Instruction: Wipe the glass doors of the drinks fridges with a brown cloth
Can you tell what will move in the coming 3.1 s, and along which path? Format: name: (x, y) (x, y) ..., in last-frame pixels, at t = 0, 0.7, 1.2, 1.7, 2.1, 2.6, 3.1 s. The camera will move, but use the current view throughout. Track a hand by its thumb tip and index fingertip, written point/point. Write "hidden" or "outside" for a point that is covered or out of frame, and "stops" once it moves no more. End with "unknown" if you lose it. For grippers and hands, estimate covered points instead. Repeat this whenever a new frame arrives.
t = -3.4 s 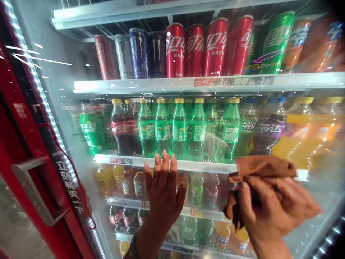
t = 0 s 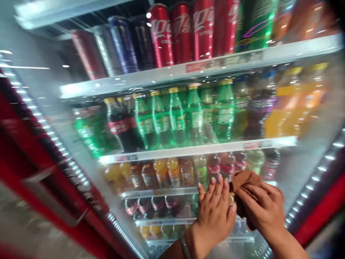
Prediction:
brown cloth: (246, 189) (318, 183) outside outside outside outside outside
left hand: (234, 205)/(227, 182) (288, 200)/(292, 179) outside outside outside outside outside
right hand: (246, 196)/(238, 193) (317, 185)/(304, 180) outside outside outside outside outside

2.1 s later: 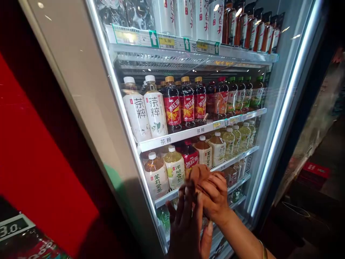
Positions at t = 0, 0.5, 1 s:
brown cloth: (199, 178) (213, 182) (242, 165)
left hand: (204, 219)/(196, 200) (224, 194)/(217, 178) (247, 176)/(244, 156)
right hand: (200, 192)/(194, 195) (224, 190)/(214, 185) (243, 170)/(241, 165)

